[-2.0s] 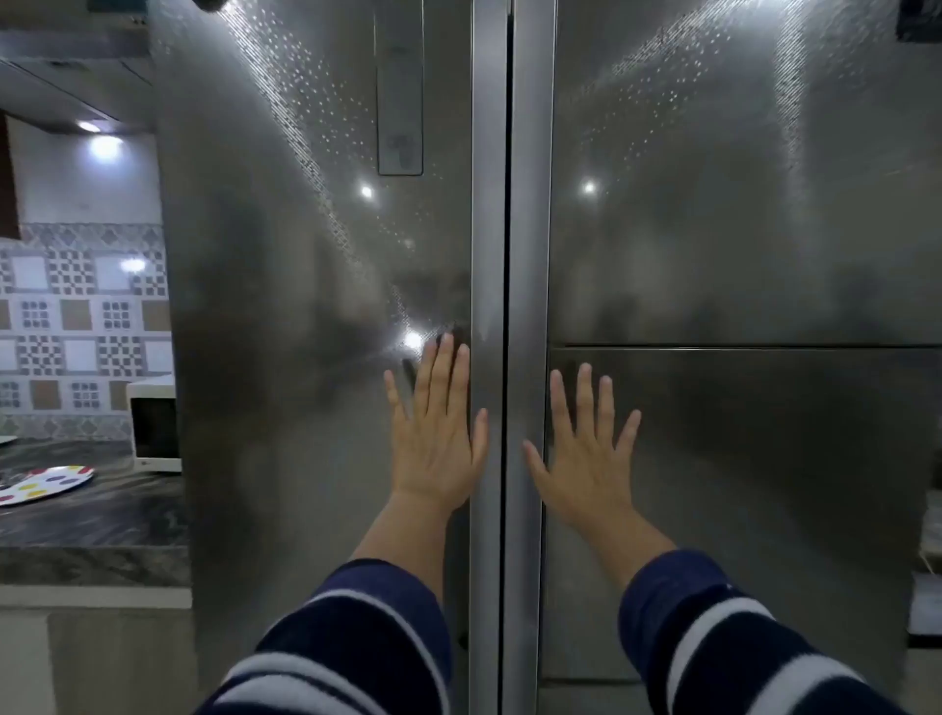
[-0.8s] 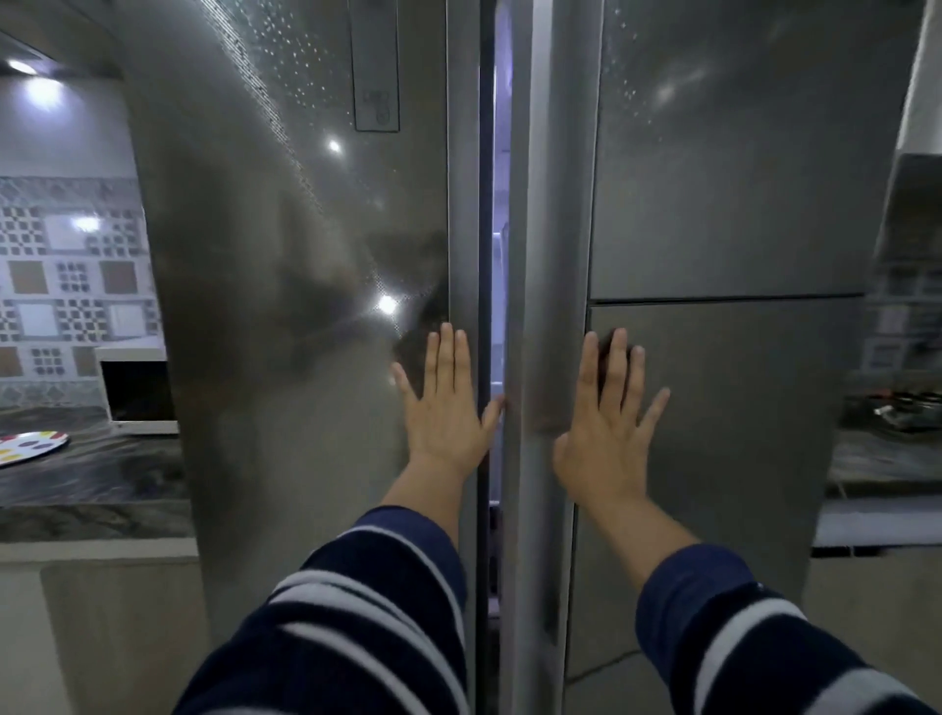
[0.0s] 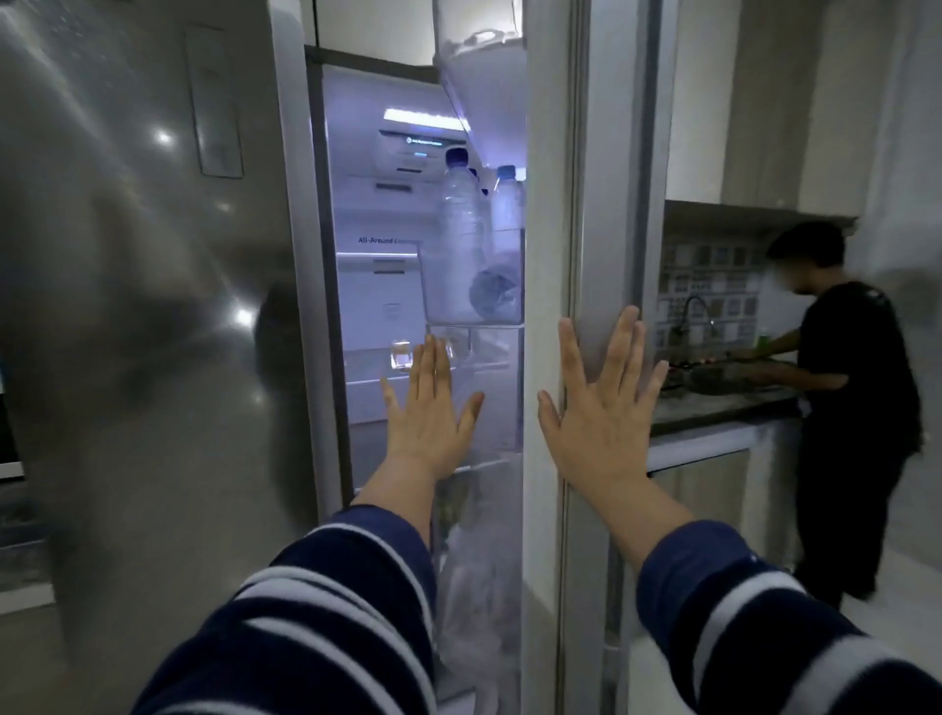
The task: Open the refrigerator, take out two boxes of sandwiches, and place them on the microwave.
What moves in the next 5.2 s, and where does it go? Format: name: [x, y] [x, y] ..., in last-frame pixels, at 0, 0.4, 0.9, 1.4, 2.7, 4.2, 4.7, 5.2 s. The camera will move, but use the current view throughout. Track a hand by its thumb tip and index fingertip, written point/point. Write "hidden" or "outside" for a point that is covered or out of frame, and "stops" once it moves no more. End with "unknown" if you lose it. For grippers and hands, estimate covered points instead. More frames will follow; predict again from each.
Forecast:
steel refrigerator door with shelves: [574, 354] [630, 362] [681, 354] [702, 376] [595, 407] stops
clear plastic sandwich box: [402, 355] [402, 355] [402, 355] [402, 355] [402, 355] [394, 351] [396, 340] [406, 396]
clear plastic sandwich box: hidden [442, 353] [442, 353] [442, 353] [442, 353] [437, 348] [447, 339] [462, 389]
white bread sandwich: hidden [405, 353] [405, 353] [405, 353] [405, 353] [395, 349] [398, 338] [408, 394]
left hand: [477, 389]/[436, 339] [558, 403]/[522, 344] [609, 433]/[600, 371] [686, 436]/[677, 374] [411, 392]/[398, 362] [408, 358]/[383, 355] [409, 349]/[380, 337] [422, 406]/[384, 390]
right hand: [545, 392]/[579, 315] [642, 397]/[672, 331] [608, 417]/[611, 362] [713, 413]/[736, 380] [449, 390]/[460, 368] [426, 357]/[451, 356] [435, 350]/[455, 350] [446, 401]/[475, 396]

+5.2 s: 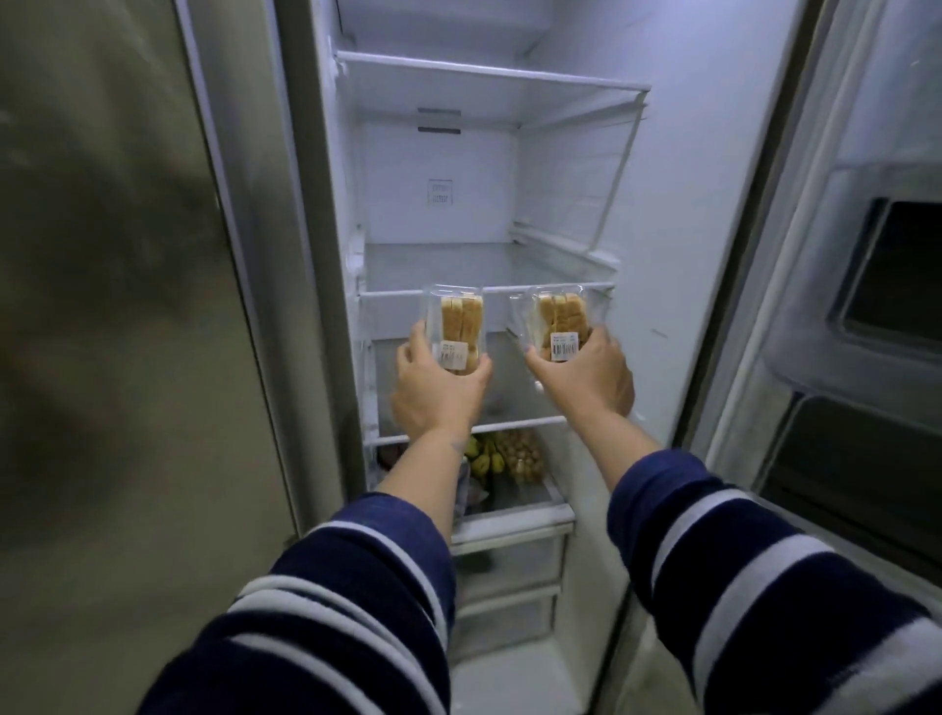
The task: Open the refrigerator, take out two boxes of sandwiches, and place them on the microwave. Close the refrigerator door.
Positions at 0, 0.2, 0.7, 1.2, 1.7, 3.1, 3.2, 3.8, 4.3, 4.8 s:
clear plastic sandwich box: [456, 327] [451, 387] outside hidden outside outside outside outside outside outside
clear plastic sandwich box: [559, 324] [570, 374] [376, 596] outside outside outside outside outside outside outside
white bread sandwich: [461, 326] [456, 387] outside hidden outside outside outside outside outside outside
left hand: [484, 349]/[419, 315] [486, 412]/[407, 369] outside unknown
right hand: [527, 343]/[578, 336] [537, 404]/[595, 387] [290, 701]/[424, 598] outside outside outside outside outside outside outside

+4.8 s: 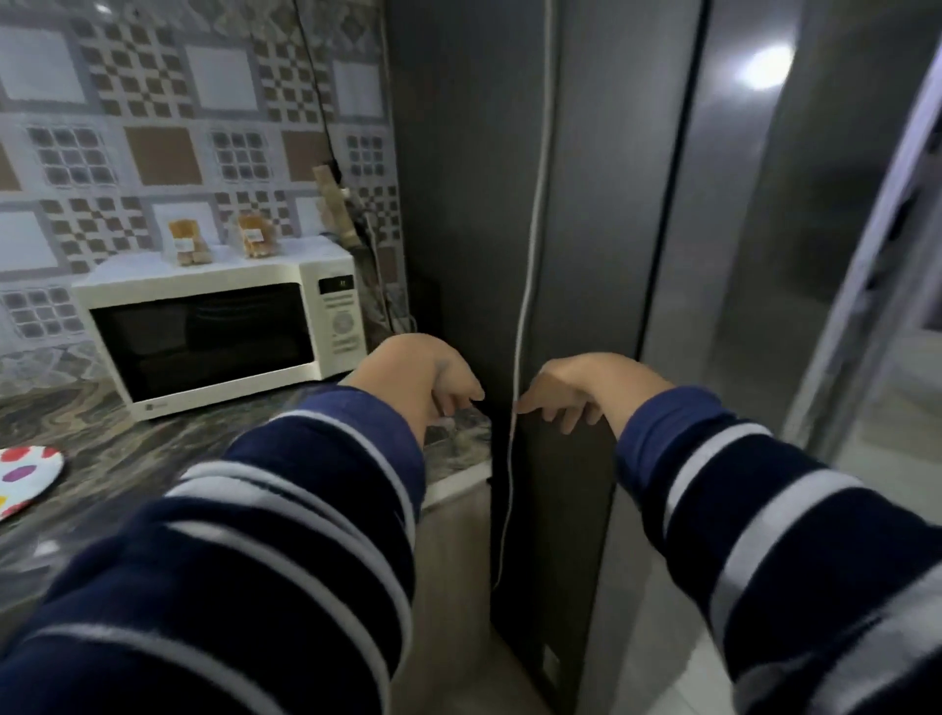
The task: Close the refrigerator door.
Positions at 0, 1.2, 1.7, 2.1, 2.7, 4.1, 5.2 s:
left hand: [481, 394]/[461, 406] outside outside outside outside outside outside
right hand: [513, 408]/[540, 401] outside outside outside outside outside outside

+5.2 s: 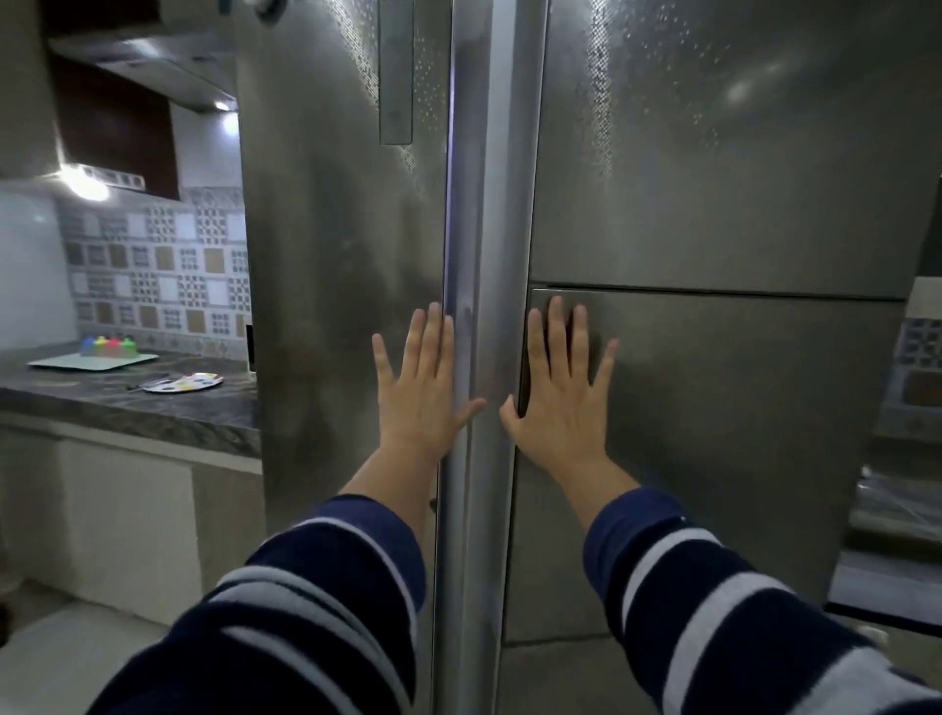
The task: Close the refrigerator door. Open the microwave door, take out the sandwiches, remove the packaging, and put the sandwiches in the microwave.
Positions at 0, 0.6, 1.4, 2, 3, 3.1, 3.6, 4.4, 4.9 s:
steel refrigerator door with shelves: [692, 361] [618, 332] [565, 367] [565, 367] hidden hidden hidden hidden hidden
white microwave door with dark window: [264, 346] [264, 346] [264, 346] [264, 346] [264, 346] [264, 346] [264, 346] [285, 351] [285, 357]
left hand: [487, 389]/[440, 312] [469, 364]/[422, 299] [375, 384]/[359, 340] [125, 395]/[116, 414] [218, 356]/[211, 361] [231, 348]/[222, 355] [289, 333]/[295, 316] [316, 328]/[317, 315] [301, 323]/[304, 315]
right hand: [506, 402]/[541, 311] [496, 367]/[514, 303] [407, 391]/[427, 335] [166, 411]/[184, 417] [242, 354]/[252, 360] [255, 349]/[265, 355] [310, 331]/[325, 325] [329, 323]/[333, 318] [325, 320]/[332, 317]

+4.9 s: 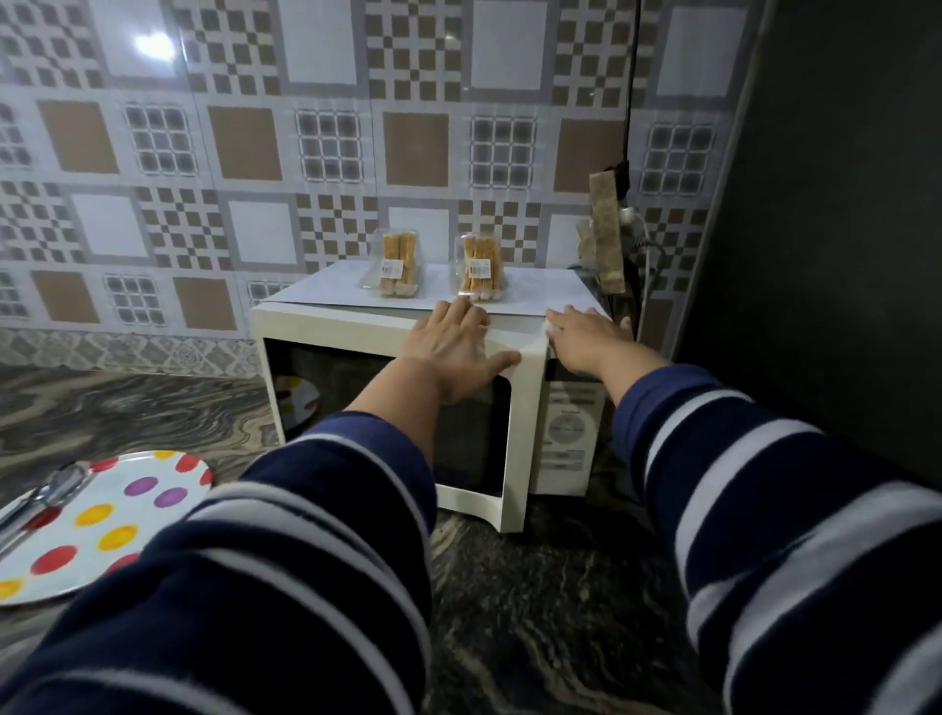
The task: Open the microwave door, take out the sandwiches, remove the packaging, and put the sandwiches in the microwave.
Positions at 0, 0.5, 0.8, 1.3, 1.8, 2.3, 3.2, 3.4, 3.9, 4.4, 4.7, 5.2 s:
clear plastic sandwich box: [395, 264] [395, 264] [395, 264] [395, 264] [395, 264] [395, 264] [400, 251] [398, 251] [386, 275] [384, 504] [388, 561] [388, 582]
clear plastic sandwich box: [480, 265] [480, 265] [480, 265] [480, 265] [480, 265] [480, 265] [475, 255] [474, 253] [468, 287] [466, 554] [498, 610] [477, 625]
white microwave door with dark window: [390, 410] [392, 428] [363, 455] [264, 509] [168, 460] stops
white bread sandwich: [397, 262] [397, 262] [397, 262] [397, 262] [397, 262] [397, 262] [399, 248] [397, 247] [379, 274] [369, 516] [377, 573] [369, 605]
left hand: [517, 346]/[486, 307] [405, 404]/[421, 326] [317, 447]/[343, 356] outside/[92, 394] outside [256, 368]/[287, 360] [417, 259]/[371, 251] [418, 270]/[379, 261] [407, 301]/[352, 268] [406, 537]/[361, 493] [411, 592]/[358, 553] [371, 573]/[348, 561]
right hand: [557, 322]/[549, 305] [455, 369]/[476, 336] [349, 418]/[388, 374] outside/[36, 446] outside/[46, 417] [360, 409]/[398, 406] [454, 264]/[506, 247] [452, 265]/[500, 254] [452, 299]/[519, 280] [458, 538]/[519, 512] [487, 597]/[552, 564] [472, 576]/[526, 517]

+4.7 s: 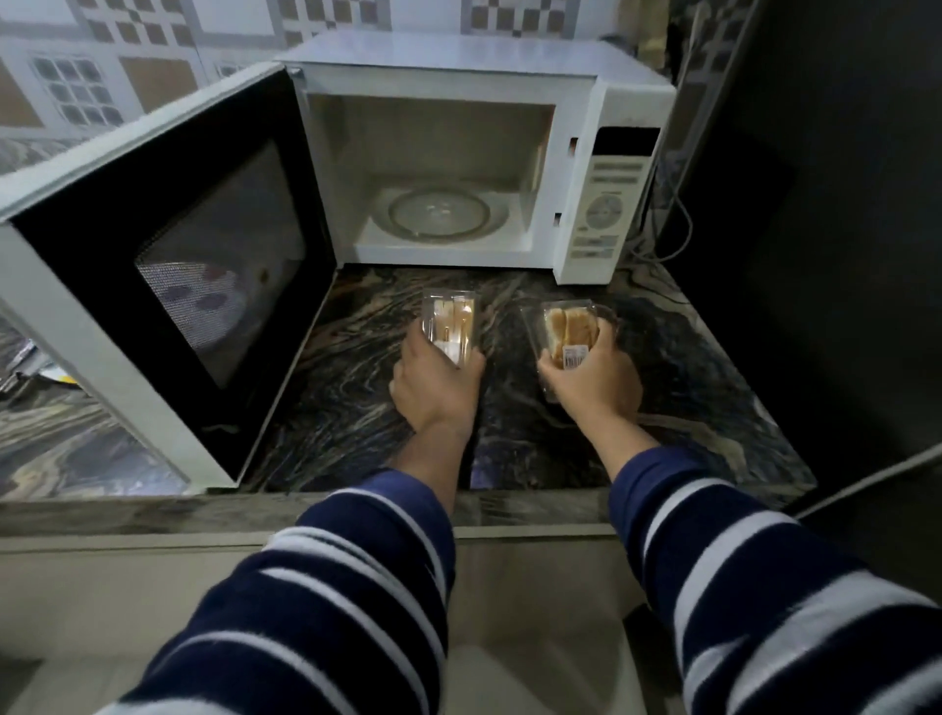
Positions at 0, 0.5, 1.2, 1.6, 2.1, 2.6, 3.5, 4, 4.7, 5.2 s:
clear plastic sandwich box: [450, 327] [451, 345] [446, 344] [447, 346] [451, 347] [447, 337] [441, 328] [436, 337] stops
white bread sandwich: [452, 327] [451, 350] [451, 350] [451, 350] [451, 350] [451, 350] [444, 321] [521, 315] [482, 198] [452, 175]
left hand: [476, 348]/[421, 324] [439, 335]/[410, 333] [415, 389]/[409, 374] [421, 402]/[416, 394] [428, 409]/[428, 408] [415, 275]/[422, 265] [414, 248]/[417, 248] [401, 310]/[411, 293] [386, 319]/[383, 297] [394, 316]/[386, 301]
right hand: [542, 349]/[595, 323] [527, 335]/[575, 284] [451, 381]/[452, 386] [468, 380]/[463, 396] [469, 320]/[468, 322] [461, 262]/[473, 240] [430, 336]/[451, 342] [508, 316]/[539, 323] [471, 208]/[486, 216] [441, 183]/[457, 192]

